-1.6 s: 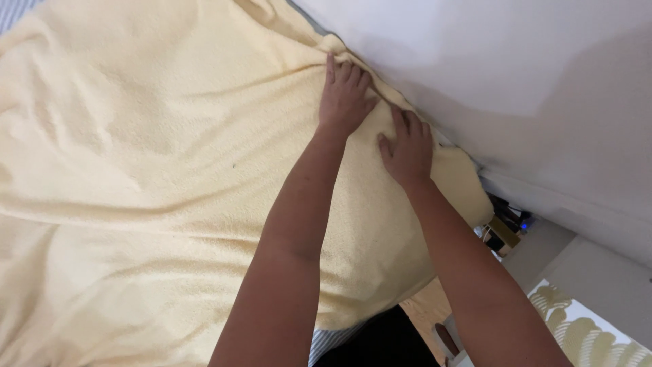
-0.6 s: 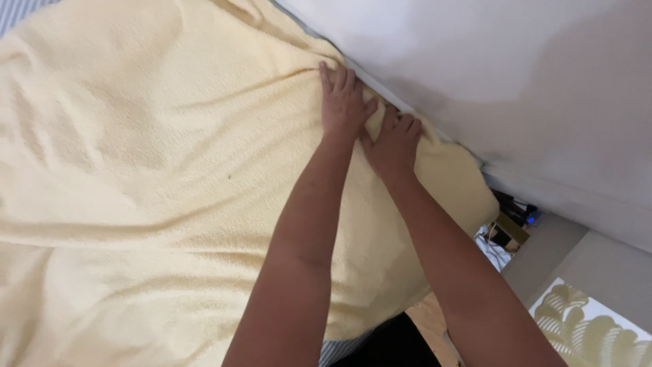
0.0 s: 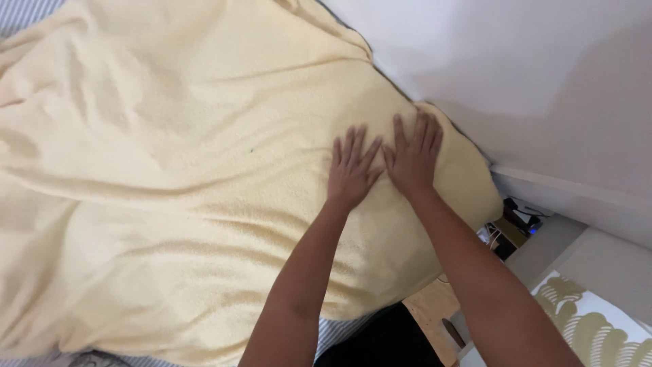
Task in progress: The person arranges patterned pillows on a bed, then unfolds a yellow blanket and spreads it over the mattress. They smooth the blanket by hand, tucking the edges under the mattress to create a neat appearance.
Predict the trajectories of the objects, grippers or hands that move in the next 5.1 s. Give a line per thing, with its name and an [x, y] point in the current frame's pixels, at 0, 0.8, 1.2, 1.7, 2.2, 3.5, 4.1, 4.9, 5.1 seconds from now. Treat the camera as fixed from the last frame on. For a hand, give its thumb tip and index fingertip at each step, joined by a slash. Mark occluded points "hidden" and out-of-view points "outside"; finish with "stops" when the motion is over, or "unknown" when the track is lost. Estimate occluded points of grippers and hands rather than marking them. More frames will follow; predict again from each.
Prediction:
yellow fleece blanket: [199, 168] [187, 243] [165, 296] [175, 321] [196, 292] [186, 225] [206, 191] [211, 188] [216, 182]
left hand: [382, 168]/[376, 135] [208, 344]/[179, 334] [184, 363]/[172, 351] outside outside [366, 200]/[366, 175] [408, 162]/[410, 136] [408, 147]/[405, 125] [413, 142]/[407, 127]
right hand: [383, 148]/[399, 116] [295, 297]/[288, 277] outside/[225, 359] outside outside [431, 182]/[431, 162] [437, 158]/[439, 150] [408, 163]/[418, 137] [408, 158]/[417, 134]

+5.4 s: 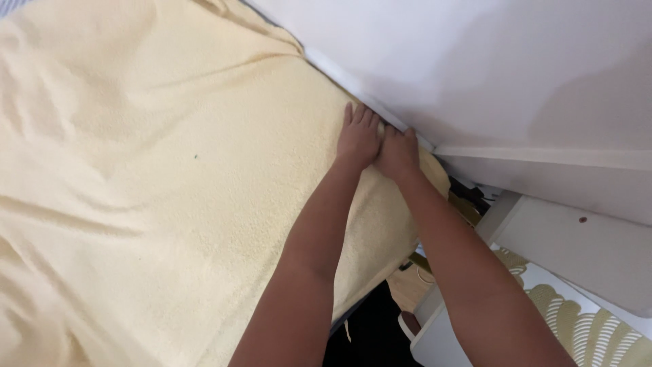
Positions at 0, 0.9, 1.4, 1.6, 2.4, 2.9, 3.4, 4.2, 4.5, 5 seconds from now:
yellow fleece blanket: [168, 178] [166, 176] [169, 182] [169, 182] [173, 178] [171, 180] [180, 179] [170, 182] [171, 183] [157, 224]
left hand: [378, 130]/[377, 111] [371, 190]/[370, 179] [396, 225]/[401, 198] [398, 218]/[401, 192] [404, 172]/[415, 146] [417, 157]/[410, 140] [414, 158]/[416, 142] [403, 181]/[414, 155] [391, 233]/[391, 189] [304, 316]/[282, 272]
right hand: [371, 148]/[388, 131] [407, 170]/[417, 158] [424, 168]/[430, 152] [416, 169]/[432, 150] [403, 171]/[431, 149] [396, 173]/[418, 142] [399, 166]/[421, 147] [401, 170]/[422, 147] [407, 178]/[435, 164] [321, 256]/[326, 219]

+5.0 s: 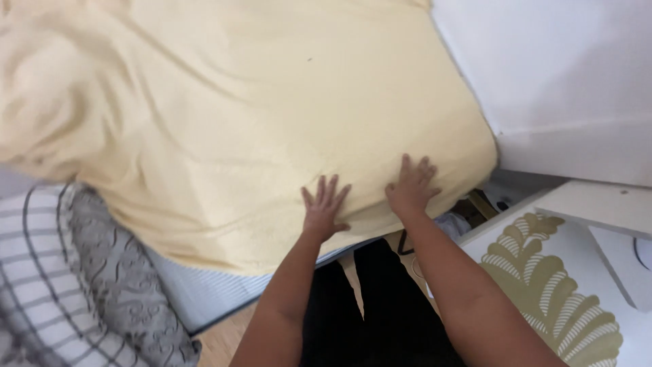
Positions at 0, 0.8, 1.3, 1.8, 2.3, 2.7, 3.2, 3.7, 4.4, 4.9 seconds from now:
yellow fleece blanket: [250, 112] [270, 149] [276, 144] [251, 133] [240, 102] [240, 102] [222, 115] [234, 108] [197, 97] [223, 89]
left hand: [350, 231]/[349, 185] [185, 277]/[178, 263] [182, 276]/[186, 275] [210, 229]/[193, 203] [206, 141]/[179, 105] [196, 108]/[165, 71] [216, 83]/[177, 51] [228, 80]/[187, 45] [227, 77]/[195, 47] outside
right hand: [386, 186]/[404, 155] [244, 293]/[233, 280] [249, 290]/[244, 289] [257, 225]/[249, 204] [244, 131]/[239, 91] [250, 86]/[250, 45] [278, 51]/outside [279, 58]/[291, 3] [281, 61]/[293, 7] [292, 64]/[302, 10]

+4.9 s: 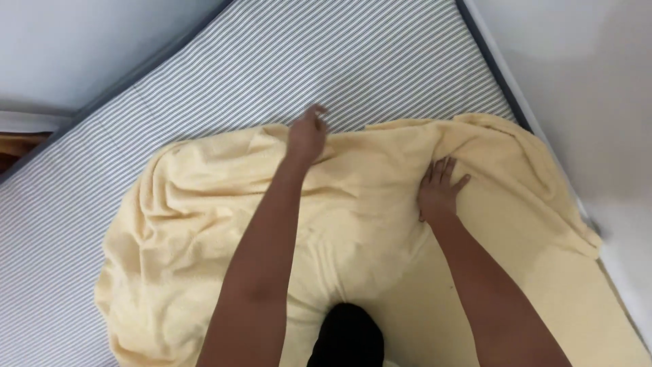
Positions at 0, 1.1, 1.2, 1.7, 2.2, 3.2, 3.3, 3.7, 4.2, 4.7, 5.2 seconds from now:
yellow fleece blanket: [336, 240] [329, 206] [327, 206] [324, 215] [324, 196] [336, 197] [337, 198] [343, 189] [342, 177] [361, 199] [393, 177]
left hand: [322, 133]/[323, 125] [256, 97]/[211, 70] [302, 142]/[258, 111] [332, 194]/[289, 144] [327, 192]/[285, 144] [299, 140]/[244, 97] [300, 142]/[244, 100] [302, 144]/[246, 102] [313, 150]/[260, 108] [353, 132]/[342, 125] [452, 125]/[432, 66]
right hand: [422, 217]/[434, 161] [423, 214]/[439, 159] [426, 195]/[447, 155] [364, 146]/[372, 120] [397, 138]/[416, 97] [391, 177]/[431, 107] [393, 178]/[434, 106] [396, 180]/[440, 107] [399, 196]/[443, 139] [413, 198]/[459, 138] [436, 195]/[483, 142]

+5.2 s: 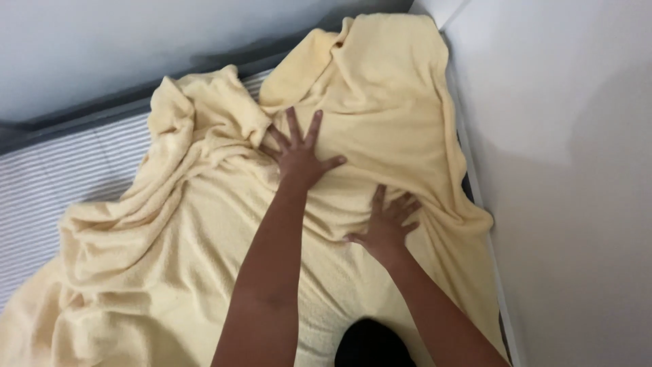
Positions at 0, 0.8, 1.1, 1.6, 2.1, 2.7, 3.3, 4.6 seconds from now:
yellow fleece blanket: [311, 219] [322, 210] [315, 206] [323, 207] [334, 204] [333, 206] [336, 200] [341, 202]
left hand: [347, 164]/[319, 112] [353, 146]/[325, 101] [341, 123]/[330, 98] [384, 53]/[370, 42] [359, 137]/[354, 106] [363, 144]/[359, 113] stops
right hand: [347, 236]/[385, 181] [415, 119]/[433, 93] [415, 123]/[433, 94] [414, 128]/[433, 101] [419, 126]/[443, 100] [454, 77]/[465, 78] [443, 147]/[460, 123] [442, 85]/[477, 69]

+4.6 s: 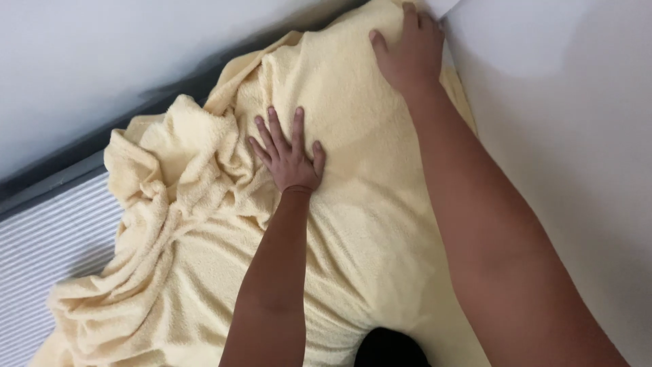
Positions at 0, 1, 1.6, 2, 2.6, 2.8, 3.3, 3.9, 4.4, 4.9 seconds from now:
yellow fleece blanket: [316, 214] [297, 236] [284, 271] [259, 314] [234, 359] [233, 362] [221, 354] [243, 345] [253, 336] [288, 318]
left hand: [315, 141]/[299, 109] [395, 191]/[380, 153] [367, 215]/[356, 175] [236, 285]/[201, 275] [183, 305]/[151, 303] [164, 300]/[158, 300] [189, 322]/[145, 326] [222, 320]/[195, 307] [226, 328]/[196, 318] [230, 316]/[192, 312]
right hand: [376, 37]/outside [418, 83]/[441, 76] [385, 198]/[394, 165] [316, 244]/[309, 222] [223, 307]/[218, 292] [228, 305]/[222, 291] [237, 304]/[230, 290] [253, 331]/[248, 293] [287, 350]/[270, 291] [285, 345]/[268, 287]

